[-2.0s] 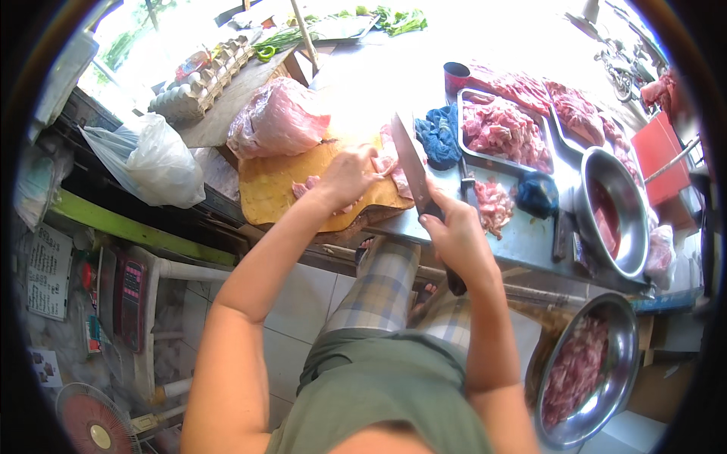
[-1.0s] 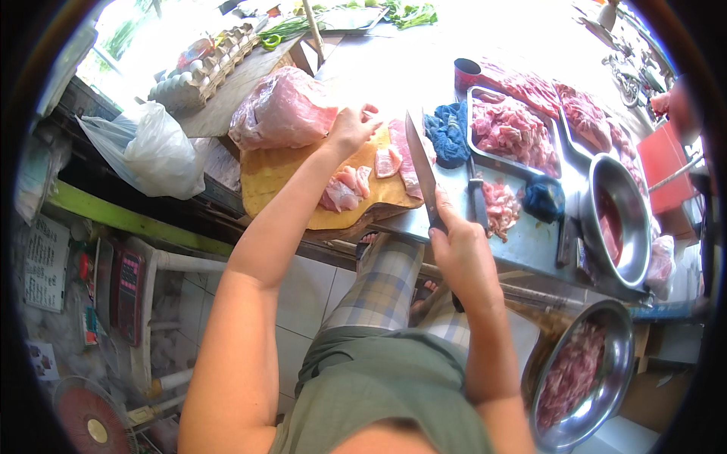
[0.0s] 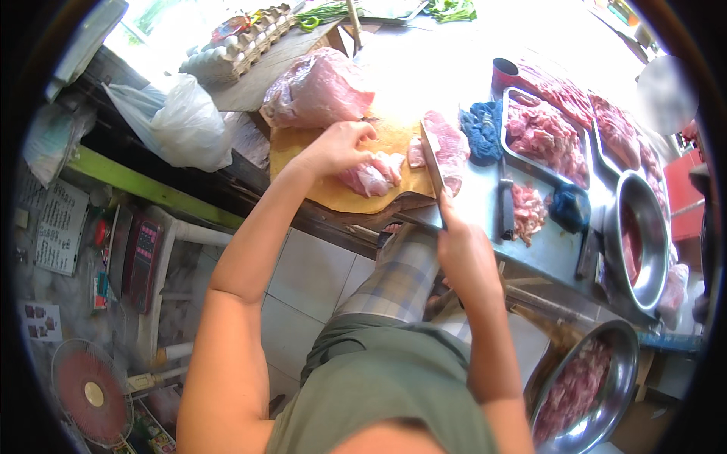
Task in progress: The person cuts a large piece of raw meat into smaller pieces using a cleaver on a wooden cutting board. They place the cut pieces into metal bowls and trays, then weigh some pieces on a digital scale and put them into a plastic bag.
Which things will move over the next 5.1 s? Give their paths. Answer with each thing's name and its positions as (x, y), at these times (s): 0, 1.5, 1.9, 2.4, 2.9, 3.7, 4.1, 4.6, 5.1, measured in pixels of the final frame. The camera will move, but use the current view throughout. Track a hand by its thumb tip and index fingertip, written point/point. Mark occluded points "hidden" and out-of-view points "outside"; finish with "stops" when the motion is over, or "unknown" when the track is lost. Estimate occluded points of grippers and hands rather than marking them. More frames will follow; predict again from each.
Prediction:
large black-handled knife: (438, 188) (557, 278) (507, 223) (482, 197) (473, 189) (469, 190) (466, 197) (459, 197) (447, 215)
flat slab of raw pork: (450, 153) (450, 153) (451, 156) (452, 169) (449, 173) stops
handful of cut pork pieces: (386, 167) (560, 126) hidden hidden hidden hidden hidden hidden hidden
left hand: (373, 153)/(374, 136) (554, 124)/(550, 112) (433, 143)/(452, 118) (467, 135)/(434, 107) (457, 138)/(432, 110) (458, 143)/(431, 111) unknown
right hand: (452, 233)/(449, 194) (544, 308)/(564, 279) (505, 262)/(521, 222) (482, 222)/(491, 189) (471, 213)/(479, 182) (467, 200)/(470, 176) (464, 208)/(467, 182) (454, 206)/(459, 179) (444, 236)/(455, 204)

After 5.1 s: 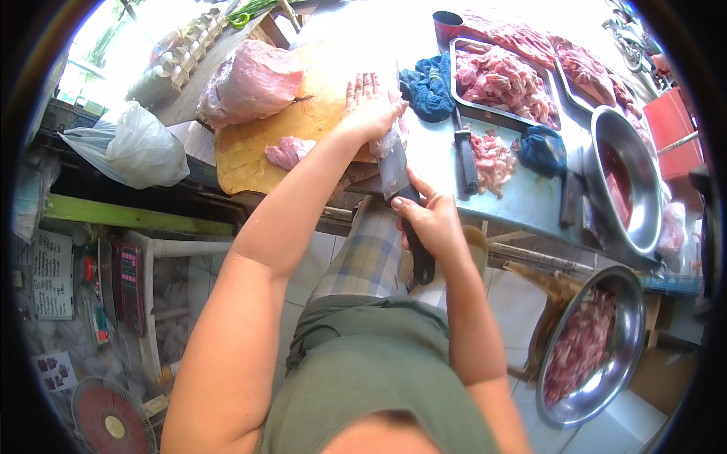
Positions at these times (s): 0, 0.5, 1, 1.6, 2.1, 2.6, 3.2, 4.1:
large black-handled knife: (396, 179) (431, 221) (394, 139) (392, 122) (384, 116) (399, 161) (383, 125) (373, 168)
flat slab of raw pork: (389, 136) (385, 117) (394, 112) (385, 135) (379, 135) (381, 111) stops
thin pork slices: hidden (356, 93) (367, 87) hidden hidden (321, 89) (334, 119) (349, 129)
left hand: (403, 103)/(378, 78) (342, 104)/(352, 89) (376, 81)/(365, 82) (374, 79)/(366, 81) (366, 81)/(359, 83) (340, 56)/(340, 56) (346, 91)/(346, 94) (330, 132)/(328, 124)
right hand: (395, 202)/(405, 166) (439, 261)/(444, 213) (393, 167)/(403, 138) (387, 137)/(397, 109) (379, 131)/(385, 103) (405, 191)/(411, 159) (386, 138)/(386, 108) (390, 211)/(392, 163)

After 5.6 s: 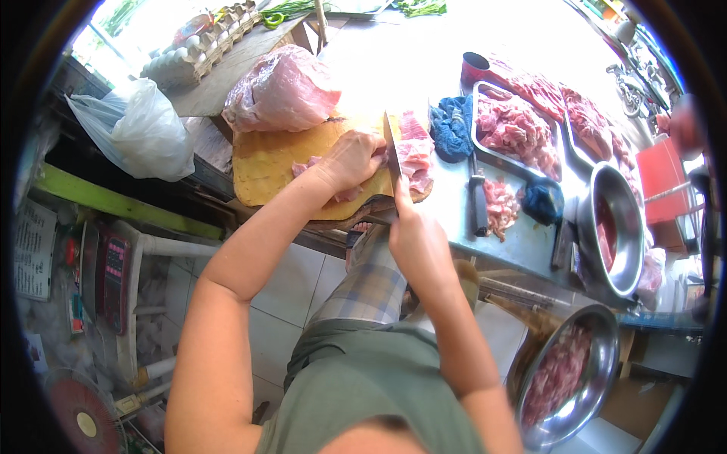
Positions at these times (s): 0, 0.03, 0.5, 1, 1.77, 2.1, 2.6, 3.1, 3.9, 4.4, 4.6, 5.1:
large black-handled knife: (395, 170) (394, 160) (457, 196) (411, 200) (393, 179) (390, 161) (397, 160) (434, 192) (398, 164) (401, 159) (408, 152) (403, 181)
thin pork slices: (384, 154) (383, 153) (406, 146) (372, 160) (377, 165) (372, 170) (381, 169) (399, 151) (377, 173) (386, 158) (375, 168) (376, 153)
left hand: (384, 155)/(381, 153) (383, 158)/(379, 156) (398, 149)/(398, 142) (364, 149)/(366, 142) (374, 158)/(376, 148) (373, 161)/(369, 157) (385, 155)/(384, 149) (401, 155)/(394, 153) (383, 158)/(379, 154) (391, 156)/(386, 153) (377, 163)/(372, 147) (363, 155)/(370, 141)
right hand: (400, 224)/(404, 191) (398, 212)/(402, 180) (454, 227)/(467, 184) (427, 237)/(429, 197) (410, 238)/(405, 204) (406, 194)/(401, 159) (409, 203)/(407, 170) (441, 223)/(445, 182) (411, 198)/(411, 164) (410, 202)/(412, 168) (412, 179)/(414, 147) (418, 219)/(415, 182)

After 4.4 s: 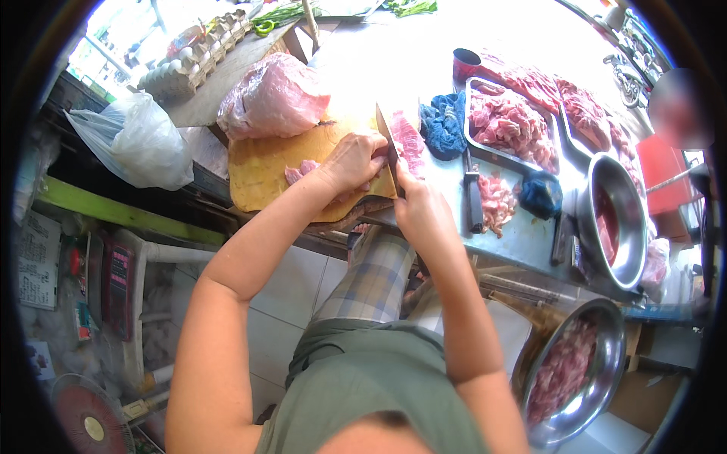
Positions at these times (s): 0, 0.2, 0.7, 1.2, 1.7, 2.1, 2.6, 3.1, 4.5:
large black-handled knife: (392, 159) (398, 152) (393, 181) (396, 201) (528, 142) (563, 153) (445, 200) (451, 207) (438, 202)
flat slab of raw pork: (409, 145) (409, 145) (409, 145) (409, 145) (409, 145) (409, 145) (409, 145) (409, 145) (417, 169)
small rounded chunk of pork: (301, 173) (301, 173) (301, 173) (301, 173) (301, 173) (301, 173) (329, 183) (370, 157) (313, 170)
thin pork slices: (378, 159) (368, 169) (368, 155) (372, 148) (513, 93) hidden hidden hidden hidden
left hand: (383, 156)/(378, 154) (369, 164)/(364, 149) (355, 157)/(362, 143) (372, 157)/(376, 148) (521, 95)/(521, 86) (468, 106)/(463, 109) (319, 193)/(321, 172) (364, 156)/(367, 149) (415, 134)/(390, 109)
right hand: (402, 201)/(403, 168) (403, 178)/(404, 146) (410, 219)/(405, 181) (400, 231)/(405, 190) (519, 163)/(537, 131) (555, 176)/(568, 150) (451, 236)/(460, 194) (450, 238)/(467, 197) (442, 232)/(447, 196)

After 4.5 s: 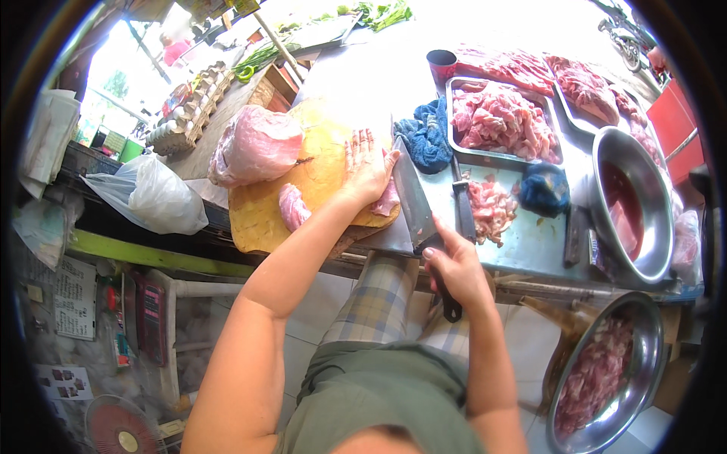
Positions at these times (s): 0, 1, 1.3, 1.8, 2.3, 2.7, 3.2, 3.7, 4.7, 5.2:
large black-handled knife: (420, 221) (412, 217) (405, 195) (407, 196) (409, 213) (407, 235) (440, 302) (437, 294) (420, 276) (415, 279)
flat slab of raw pork: (387, 193) (386, 197) (386, 192) (389, 200) (384, 196) (385, 184) (387, 180) (383, 173) stops
left hand: (396, 152)/(370, 131) (395, 154)/(364, 130) (396, 155)/(365, 131) (405, 155)/(370, 132) (403, 148)/(370, 128) (401, 146)/(372, 125) (391, 149)/(382, 138) (368, 154)/(377, 143) (369, 167)/(378, 151) (371, 155)/(370, 146)
right hand: (426, 251)/(431, 212) (412, 232)/(417, 197) (403, 210)/(404, 181) (407, 218)/(413, 182) (409, 236)/(415, 198) (411, 272)/(418, 232) (439, 347)/(457, 303) (429, 336)/(449, 291) (414, 318)/(434, 277) (410, 323)/(431, 279)

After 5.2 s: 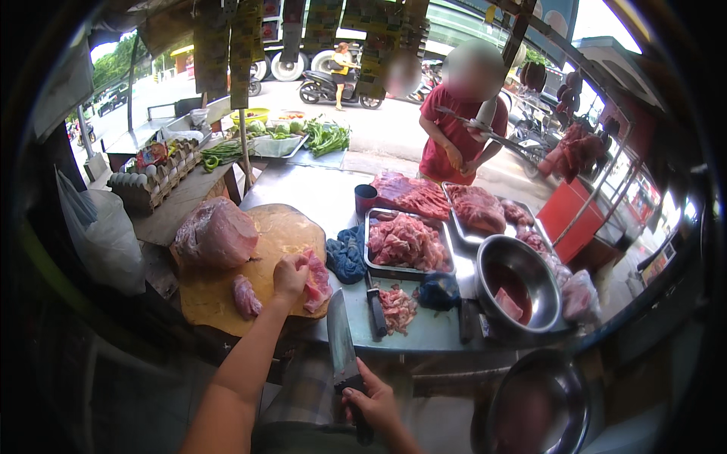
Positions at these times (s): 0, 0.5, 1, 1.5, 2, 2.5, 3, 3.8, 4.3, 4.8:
large black-handled knife: (344, 358) (372, 356) (372, 361) (372, 365) (317, 315) (291, 278) (325, 307) (325, 295) (310, 272) (350, 297)
flat slab of raw pork: (315, 280) (308, 278) (310, 272) (317, 264) (311, 276) (312, 276) (308, 279) (308, 279) (320, 267) (322, 267)
left hand: (303, 264)/(303, 257) (307, 250)/(299, 251) (308, 249)/(311, 239) (300, 259)/(298, 255) (287, 284)/(289, 280) (287, 288)/(287, 285) (294, 275)/(294, 271) (294, 284)/(292, 279) (306, 279)/(303, 273) (323, 272)/(322, 267)
right hand: (344, 391)/(356, 358) (368, 390)/(381, 358) (368, 395)/(380, 362) (368, 394)/(382, 361) (331, 340)/(326, 308) (307, 320)/(304, 290) (337, 329)/(332, 297) (338, 318)/(333, 290) (324, 298)/(316, 276) (356, 317)/(355, 290)

